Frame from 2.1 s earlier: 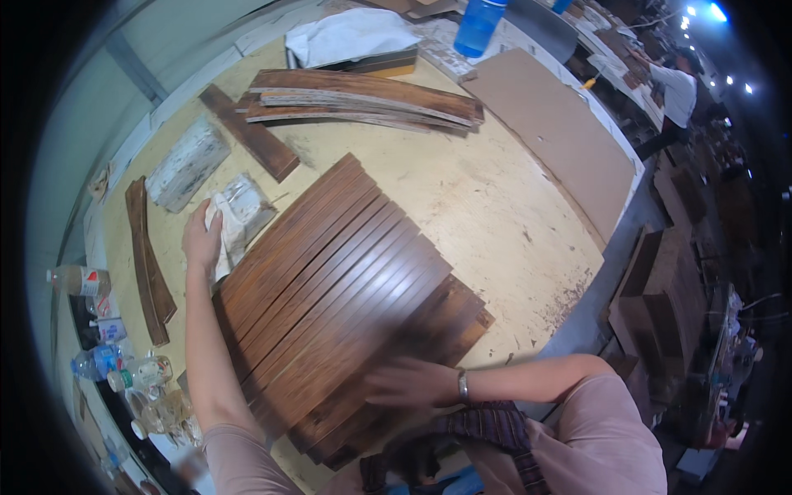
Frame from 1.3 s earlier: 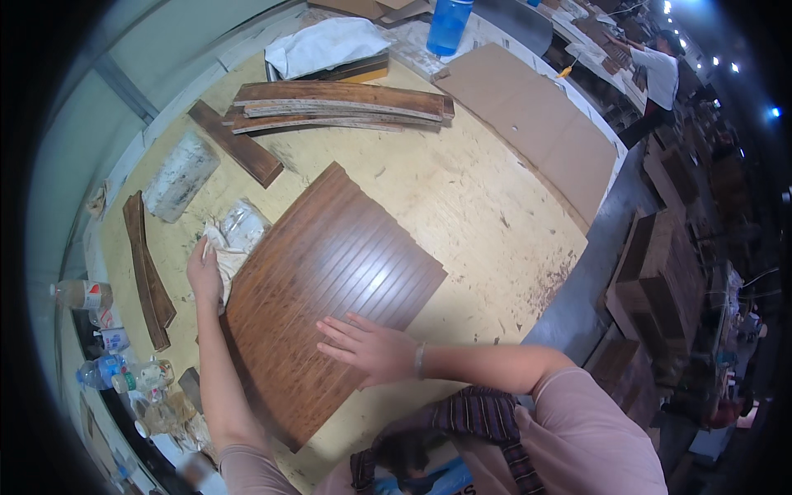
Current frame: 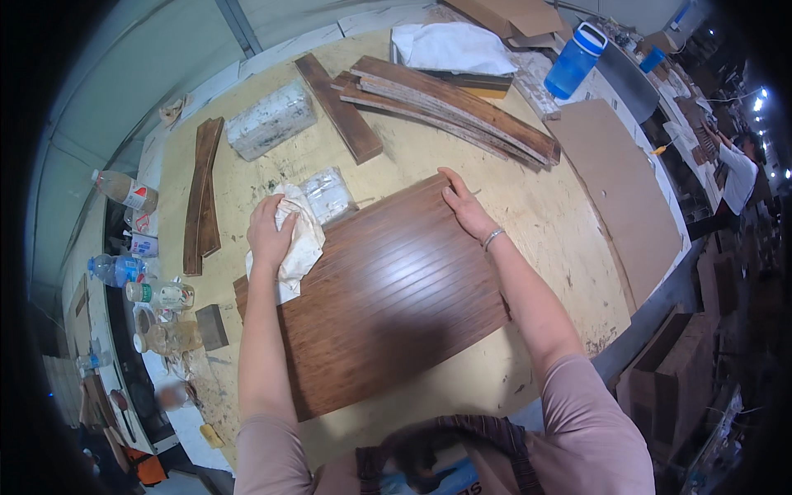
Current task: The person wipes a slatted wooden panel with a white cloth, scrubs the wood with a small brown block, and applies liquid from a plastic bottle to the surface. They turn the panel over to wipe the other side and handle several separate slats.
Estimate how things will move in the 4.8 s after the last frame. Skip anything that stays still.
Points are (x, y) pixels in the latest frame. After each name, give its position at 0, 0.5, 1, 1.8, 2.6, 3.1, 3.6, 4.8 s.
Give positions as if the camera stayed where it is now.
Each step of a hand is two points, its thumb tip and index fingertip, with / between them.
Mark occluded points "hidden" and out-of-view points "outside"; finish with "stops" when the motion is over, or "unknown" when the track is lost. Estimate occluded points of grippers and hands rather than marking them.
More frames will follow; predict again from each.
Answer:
slatted wooden panel: (377, 295) (375, 298) (376, 310) (362, 308) stops
stained white cloth: (297, 241) (299, 240) (261, 271) (324, 347) (349, 429) (307, 442) (260, 420) (234, 388)
plastic bottle of yellow liquid: (171, 337) (171, 337) (171, 337) (171, 337) (171, 337) (171, 337) (175, 323) (219, 358)
left hand: (293, 217)/(283, 199) (295, 213)/(284, 195) (232, 259)/(227, 242) (291, 350)/(278, 307) (313, 446)/(305, 431) (293, 436)/(287, 414) (255, 424)/(247, 402) (235, 391)/(228, 373)
right hand: (443, 192)/(440, 172) (449, 200)/(446, 179) (458, 212)/(456, 189) (347, 348)/(332, 304) (372, 388)/(356, 369) (280, 432)/(278, 421) (191, 338)/(182, 297) (245, 338)/(228, 329)

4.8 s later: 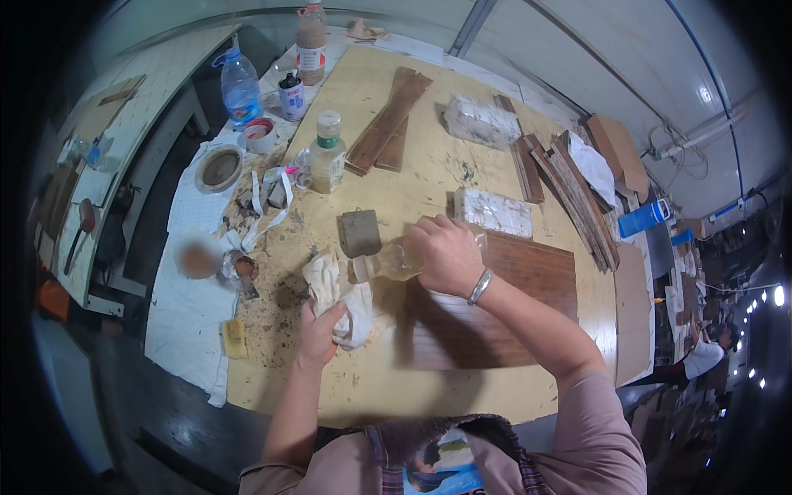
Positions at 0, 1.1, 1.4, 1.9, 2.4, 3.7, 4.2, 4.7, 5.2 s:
slatted wooden panel: (495, 299) (480, 303) (469, 297) (482, 301) (488, 298) (509, 300) (482, 299) (500, 298) (496, 299)
stained white cloth: (340, 301) (420, 283) (500, 264) (501, 255) (499, 277) (412, 220) (539, 288) (363, 240) (364, 258)
plastic bottle of yellow liquid: (396, 260) (319, 201) stops
left hand: (342, 305)/(341, 282) (429, 298)/(431, 284) (514, 284)/(522, 267) (526, 280)/(524, 254) (524, 294)/(517, 269) (419, 247)/(410, 216) (554, 317)/(562, 293) (372, 239)/(361, 239) (373, 228)/(371, 232)
right hand: (427, 259)/(416, 241) (522, 249)/(535, 232) (532, 261)/(541, 244) (539, 258)/(541, 246) (537, 256)/(537, 244) (570, 253)/(548, 244) (560, 250)/(542, 244) (568, 256)/(553, 243) (567, 261)/(558, 247)

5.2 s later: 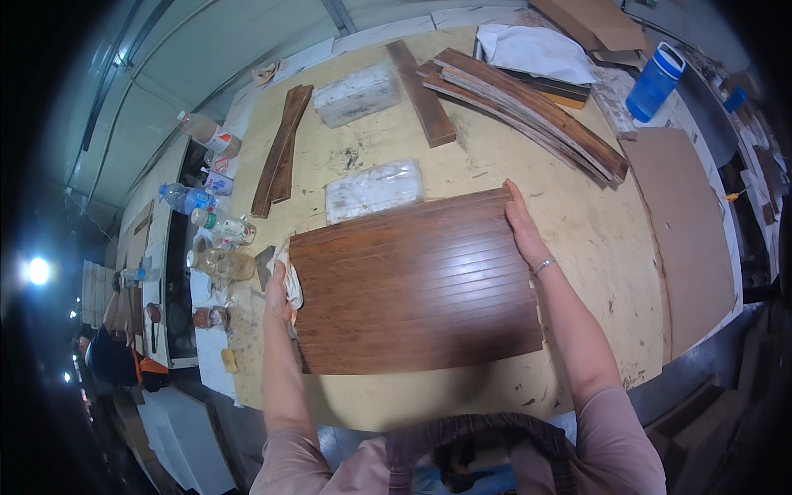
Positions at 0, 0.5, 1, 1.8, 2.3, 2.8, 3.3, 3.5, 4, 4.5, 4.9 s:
stained white cloth: (288, 282) (284, 296) (275, 296) (286, 317) (444, 297) (348, 311) (281, 338) (414, 331) (335, 351) (318, 351) (374, 334)
left hand: (279, 258)/(294, 256) (273, 273)/(287, 270) (259, 298)/(271, 293) (278, 318)/(287, 311) (463, 341)/(474, 304) (399, 329)/(380, 294) (310, 349)/(286, 327) (430, 367)/(422, 334) (394, 368)/(369, 336) (358, 374)/(337, 346) (430, 357)/(405, 317)
right hand: (509, 201)/(509, 181) (523, 228)/(513, 213) (537, 255)/(524, 237) (518, 282)/(524, 253) (480, 366)/(480, 304) (480, 361)/(481, 300) unknown

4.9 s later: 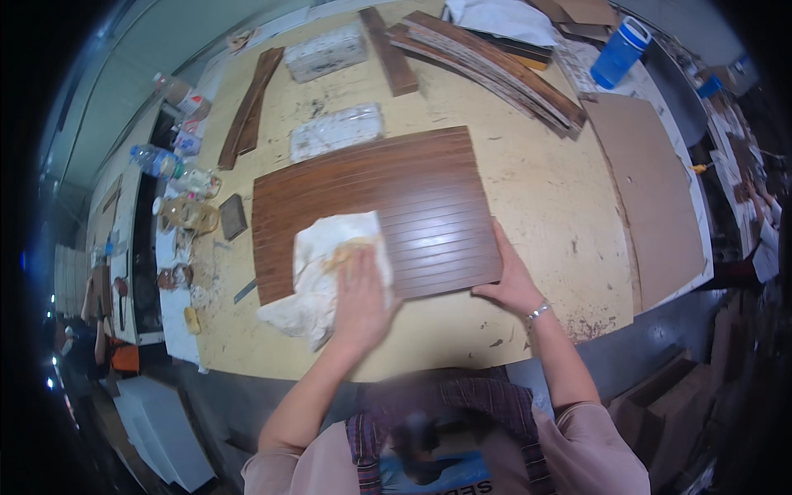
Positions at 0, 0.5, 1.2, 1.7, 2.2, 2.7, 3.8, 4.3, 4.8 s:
slatted wooden panel: (374, 217) (369, 220) (381, 223) (389, 225) (372, 232) (365, 232) (348, 222) (347, 223) (344, 227)
stained white cloth: (334, 272) (450, 265) (376, 156) (264, 183) (381, 158) (232, 214) (313, 285) (338, 274) (353, 276)
left hand: (392, 297)/(365, 254) (515, 305)/(514, 271) (429, 167)/(417, 133) (276, 204)/(259, 177) (445, 177)/(430, 135) (256, 202)/(240, 194) (344, 269)/(333, 239) (378, 270)/(369, 244) (405, 279)/(388, 253)
right hand: (473, 291)/(495, 219) (471, 283)/(479, 247) (444, 156)/(448, 128) (445, 154)/(449, 129) (454, 149)/(452, 132) (457, 146)/(457, 132) (425, 280)/(400, 218) (422, 285)/(402, 220) (420, 292)/(397, 229)

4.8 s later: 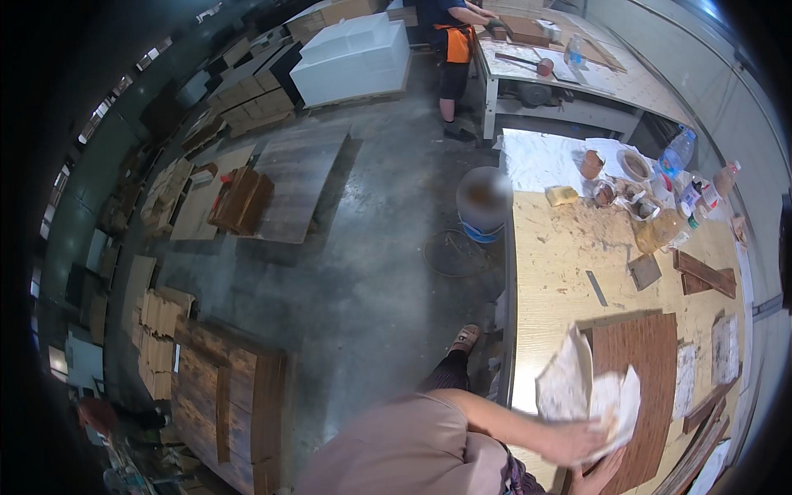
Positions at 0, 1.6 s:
stained white cloth: (590, 398) (589, 286)
left hand: (585, 446)/(603, 431) (591, 262)/(591, 276)
right hand: (577, 461)/(619, 439) (607, 418)/(638, 416)

